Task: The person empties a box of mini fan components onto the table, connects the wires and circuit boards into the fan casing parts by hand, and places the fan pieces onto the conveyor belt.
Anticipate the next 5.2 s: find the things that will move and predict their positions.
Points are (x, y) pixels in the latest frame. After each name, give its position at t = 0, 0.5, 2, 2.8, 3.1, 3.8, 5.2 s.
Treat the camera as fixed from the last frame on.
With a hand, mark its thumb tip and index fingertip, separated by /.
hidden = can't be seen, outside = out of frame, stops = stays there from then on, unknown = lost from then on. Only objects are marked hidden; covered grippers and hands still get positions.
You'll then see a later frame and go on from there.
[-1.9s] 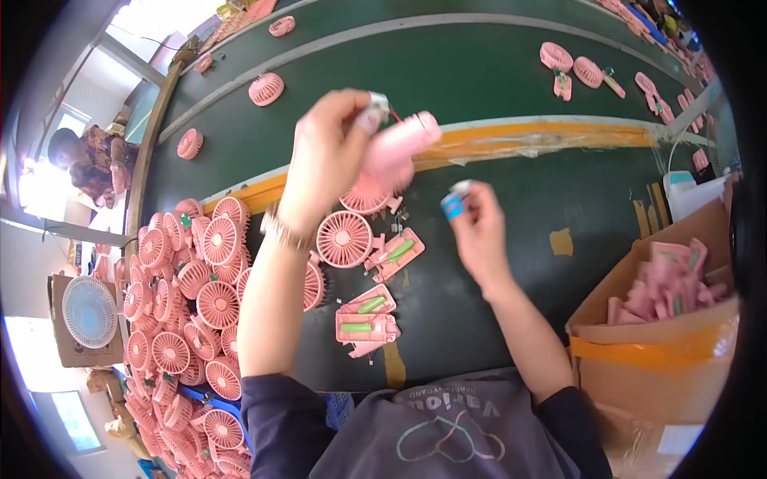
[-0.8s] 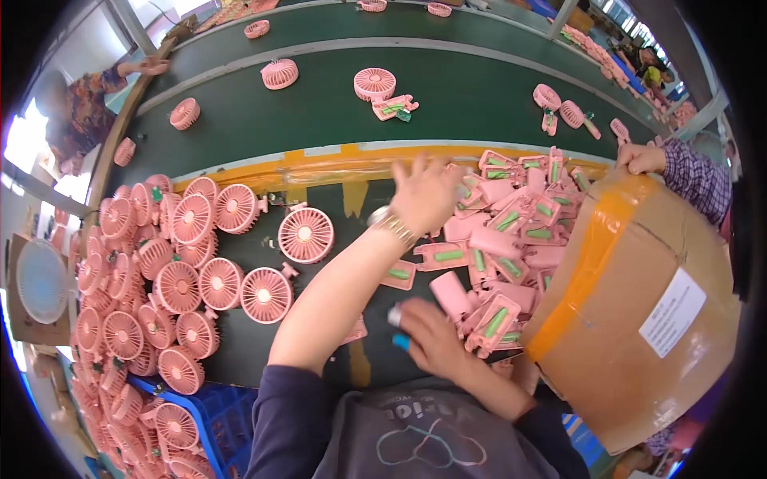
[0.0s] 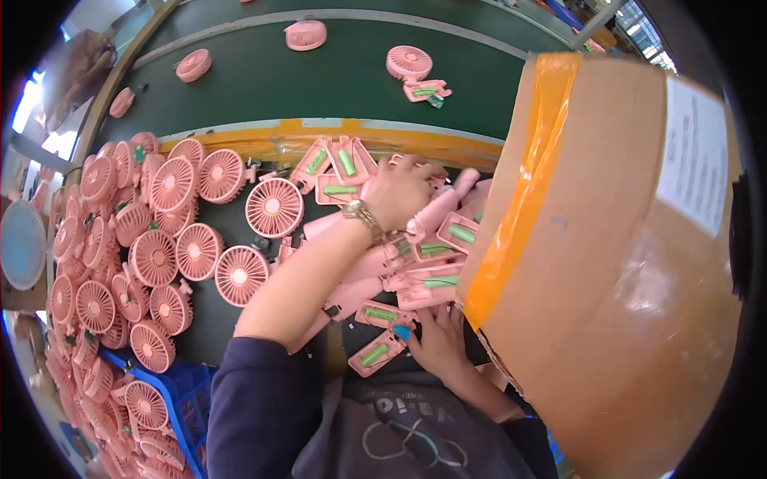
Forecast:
left hand: (440, 202)/(437, 188) (495, 133)/(488, 126) (542, 163)/(532, 148) (563, 201)/(570, 187) (309, 308)/(302, 271) (299, 351)/(274, 328) (313, 308)/(316, 278)
right hand: (398, 330)/(411, 301) (439, 362)/(441, 347) (515, 301)/(510, 313) (565, 290)/(579, 284) (423, 370)/(415, 358) (395, 370)/(386, 352) (456, 337)/(464, 330)

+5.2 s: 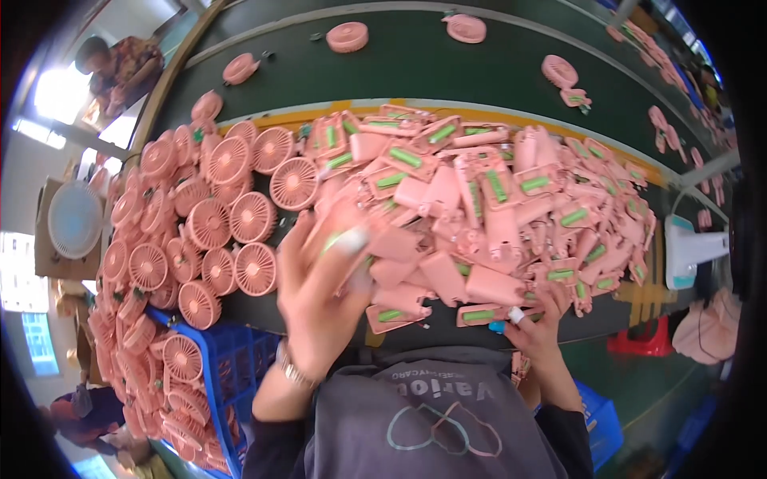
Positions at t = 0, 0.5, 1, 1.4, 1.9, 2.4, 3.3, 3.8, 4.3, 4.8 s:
pink round fan head: (272, 150) (272, 150) (271, 158) (270, 163) (282, 156) (297, 136) (476, 251) hidden hidden hidden
pink handle casing with battery: hidden hidden (523, 303) (523, 303) (523, 303) (564, 301) (538, 320) (518, 333) (509, 323) (507, 319)
left hand: (355, 267)/(356, 233) (514, 167)/(535, 153) (306, 119)/(299, 105) (298, 145)/(291, 125) (300, 121)/(295, 113) (221, 45)/(228, 22) (418, 198)/(412, 149) (518, 295)/(540, 273) (522, 286)/(535, 266) (518, 273)/(517, 268)
right hand: (503, 322)/(511, 314) (529, 318)/(532, 298) (537, 315)/(549, 294) (541, 319)/(549, 300) (544, 320)/(552, 310) (583, 303)/(595, 294) (549, 287)/(557, 271) (551, 305)/(547, 288) (543, 293)/(553, 280) (519, 283)/(519, 272)

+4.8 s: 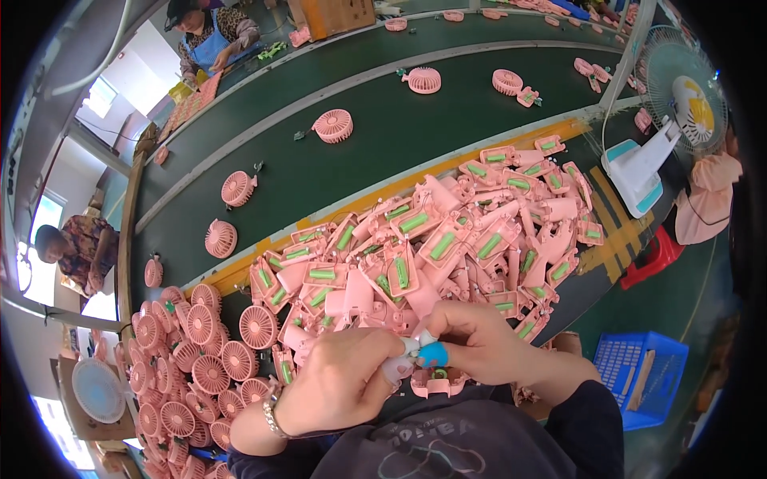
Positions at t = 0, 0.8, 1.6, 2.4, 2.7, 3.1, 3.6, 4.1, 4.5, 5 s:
pink round fan head: (334, 126) (343, 138) (236, 167) (177, 380) (194, 354) (203, 359) hidden hidden hidden hidden
pink round fan head: (423, 80) (423, 80) (372, 131) (232, 353) (235, 347) stops
pink round fan head: (237, 188) (237, 188) (237, 188) (237, 188) (237, 188) (237, 188) (237, 188) (237, 188) (303, 209) (322, 350)
pink handle casing with battery: hidden hidden hidden hidden hidden (255, 294) (230, 276) (448, 297) (455, 319) (436, 358)
left hand: (404, 361)/(397, 360) (352, 156)/(340, 125) (252, 182)/(227, 156) (198, 374)/(154, 369) (211, 358)/(176, 347) (192, 335)/(171, 326) (162, 303)/(148, 297) (281, 175)/(270, 180) (299, 170)/(288, 165) (344, 324)/(332, 289)
right hand: (423, 358)/(421, 349) (463, 102)/(467, 104) (371, 128)/(373, 111) (263, 364)/(224, 346) (287, 331)/(257, 305) (266, 308)/(253, 289) (239, 268)/(235, 269) (435, 278)/(438, 274) (453, 305)/(448, 297) (395, 332)/(383, 328)

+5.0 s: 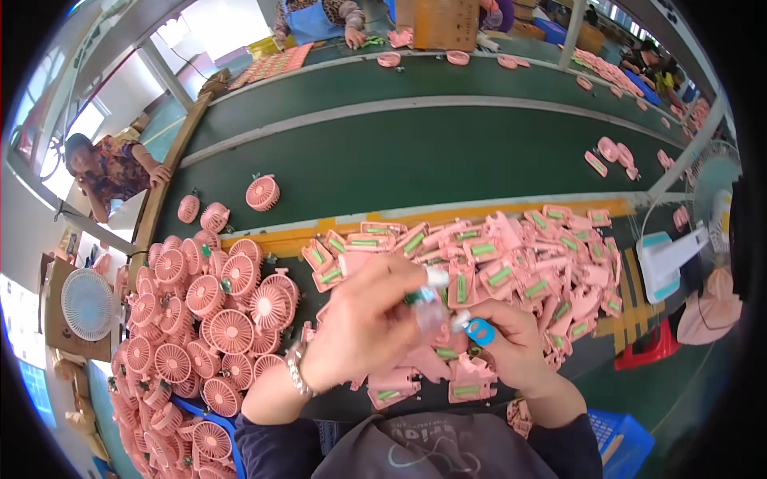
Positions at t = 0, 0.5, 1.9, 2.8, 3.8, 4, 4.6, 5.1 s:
pink round fan head: (405, 329) hidden hidden hidden (405, 242) (398, 159) (473, 150) (473, 150)
pink handle casing with battery: (481, 370) (457, 393) (468, 388) (467, 386) (429, 206) (439, 192) (464, 158) (464, 158)
pink round fan head: (262, 193) (262, 193) (262, 193) (262, 193) (262, 193) (262, 193) (355, 175) (353, 166)
left hand: (429, 311)/(434, 276) (438, 377)/(437, 361) (417, 366)/(426, 353) (422, 365)/(429, 359) (413, 182)/(417, 165) (436, 174)/(440, 164) (344, 162)/(325, 163) (333, 132)/(338, 120)
right hand: (469, 329)/(456, 324) (454, 377)/(453, 362) (449, 364)/(451, 357) (459, 358)/(459, 351) (498, 260)/(505, 253) (476, 271)/(479, 262) (490, 304)/(488, 287) (489, 294)/(480, 277)

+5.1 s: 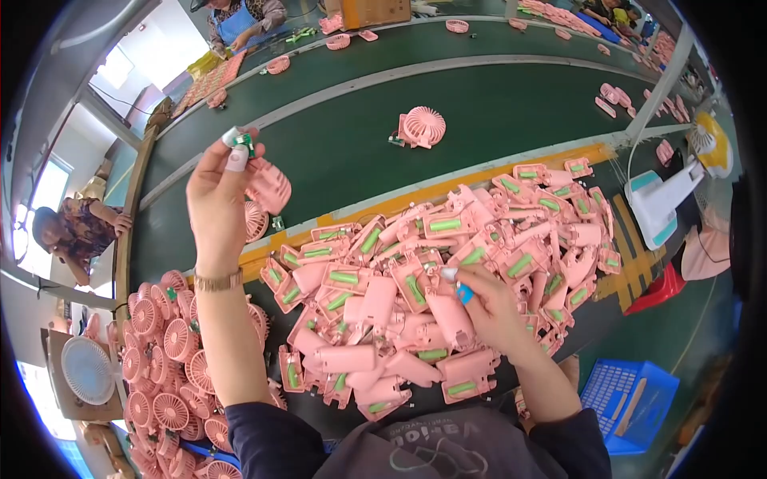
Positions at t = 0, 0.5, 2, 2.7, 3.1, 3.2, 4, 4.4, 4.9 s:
pink round fan head: (266, 184) hidden hidden hidden hidden hidden (440, 142) (523, 108) (523, 108)
pink handle casing with battery: (452, 319) (445, 368) (454, 392) (483, 319) (473, 314) (456, 317) (472, 154) (472, 113) (472, 113)
pink round fan head: (252, 222) (252, 222) (252, 222) (252, 222) (252, 222) (252, 222) (252, 222) (330, 189) (361, 309)
pink handle casing with battery: hidden hidden hidden hidden hidden hidden (452, 232) (452, 230) (450, 286)
left hand: (244, 150)/(250, 133) (426, 358)/(430, 339) (415, 379)/(438, 367) (431, 363)/(438, 339) (429, 363)/(429, 347) (425, 368)/(423, 356) (373, 185)/(389, 175) (325, 162)/(320, 146) (329, 302)/(334, 278)
right hand: (465, 287)/(451, 271) (468, 350)/(459, 331) (458, 366)/(451, 357) (467, 364)/(469, 351) (468, 360)/(466, 350) (465, 359)/(461, 350) (447, 111)/(442, 99) (420, 210)/(414, 202) (461, 267)/(451, 250)

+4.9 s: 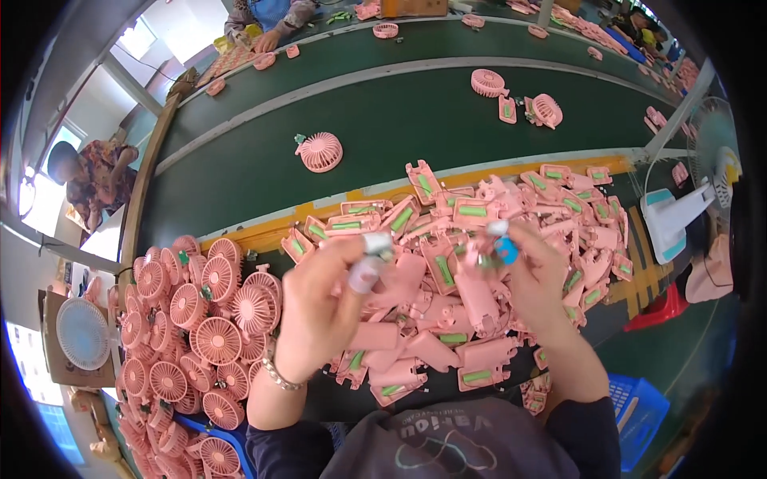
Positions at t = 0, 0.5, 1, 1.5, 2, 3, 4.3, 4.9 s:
pink round fan head: (393, 281) (421, 312) (444, 337) (463, 356) hidden hidden (343, 138) (343, 138)
pink handle casing with battery: (482, 266) (486, 379) (476, 379) (478, 379) (474, 379) (453, 409) (390, 141) (390, 141)
pink round fan head: (320, 152) (320, 152) (320, 152) (320, 152) (320, 152) (320, 152) (430, 121) (442, 345)
pink handle casing with battery: (442, 267) (442, 267) (442, 267) (442, 267) (442, 267) (442, 267) (498, 283) (503, 307)
left hand: (370, 266)/(378, 241) (439, 346)/(457, 330) (444, 357)/(453, 334) (438, 346)/(443, 324) (438, 347)/(441, 332) (412, 389)/(416, 380) (391, 96)/(386, 96) (417, 304)/(417, 276)
right hand: (496, 247)/(487, 229) (478, 347)/(472, 330) (471, 353)/(473, 334) (468, 353)/(468, 342) (468, 352)/(472, 339) (440, 387)/(438, 375) (526, 284)/(519, 263) (519, 312)/(521, 301)

